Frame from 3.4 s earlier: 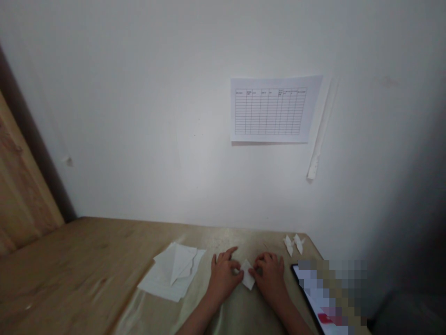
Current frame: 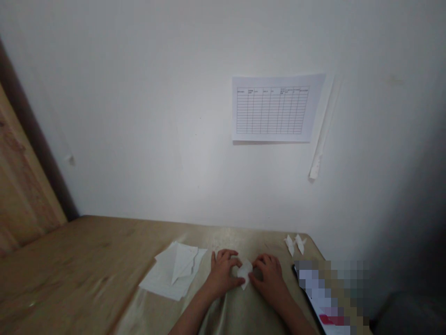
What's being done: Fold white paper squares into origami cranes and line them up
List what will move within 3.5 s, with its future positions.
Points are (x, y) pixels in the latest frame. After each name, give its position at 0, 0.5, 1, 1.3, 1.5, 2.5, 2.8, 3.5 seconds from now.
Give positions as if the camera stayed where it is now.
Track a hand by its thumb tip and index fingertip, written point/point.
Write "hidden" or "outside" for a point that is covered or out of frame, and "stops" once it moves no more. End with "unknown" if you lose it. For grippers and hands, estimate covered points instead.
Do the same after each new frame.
left hand: (243, 284)/(242, 269) (248, 289)/(243, 266) (248, 290)/(243, 265) (248, 291)/(243, 265) (248, 291)/(243, 265) (242, 265)/(242, 265) (242, 262)/(243, 263) (243, 272)/(243, 266)

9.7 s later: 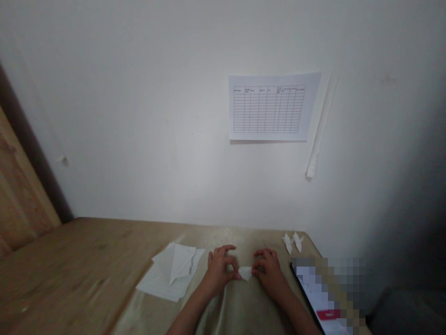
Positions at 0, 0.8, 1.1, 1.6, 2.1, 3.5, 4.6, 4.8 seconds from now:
left hand: (240, 278)/(238, 273) (233, 263)/(235, 254) (238, 270)/(239, 266) (242, 274)/(237, 269) (242, 275)/(242, 263) (240, 270)/(243, 263) (228, 272)/(236, 262) (232, 271)/(235, 263)
right hand: (255, 270)/(252, 272) (253, 270)/(251, 271) (251, 270)/(250, 273) (249, 271)/(251, 270) (249, 271)/(248, 264) (250, 269)/(246, 267) stops

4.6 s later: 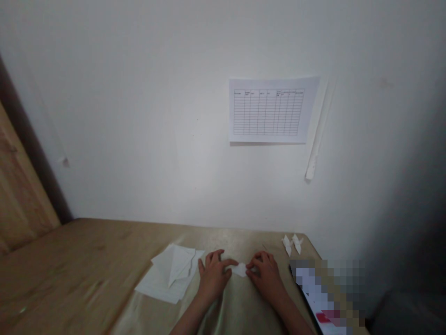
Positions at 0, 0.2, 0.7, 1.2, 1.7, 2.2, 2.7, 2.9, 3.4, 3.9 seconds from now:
left hand: (227, 273)/(235, 264) (231, 272)/(235, 265) (232, 269)/(234, 265) (228, 269)/(233, 266) (225, 267)/(232, 267) (227, 267)/(232, 267) (225, 266)/(231, 266) (223, 267)/(231, 267) (236, 271)/(232, 266) (226, 270)/(232, 268)

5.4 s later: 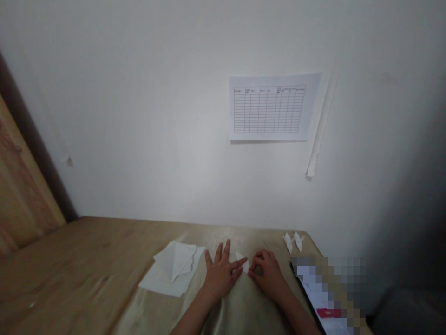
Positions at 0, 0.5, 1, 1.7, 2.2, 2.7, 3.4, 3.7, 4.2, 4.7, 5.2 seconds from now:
folded white origami paper: (243, 263) (243, 263) (243, 263) (244, 263) (246, 268) (246, 266) (245, 267) (242, 265) (252, 257) (244, 263) (242, 266)
right hand: (251, 272)/(250, 271) (251, 273)/(251, 272) (250, 270)/(247, 264) (250, 270)/(247, 268) (253, 270)/(249, 262) (254, 270)/(250, 264) (253, 269)/(246, 260) (251, 270)/(248, 263) (261, 265)/(260, 267) (253, 272)/(247, 273) (251, 276)/(243, 261)

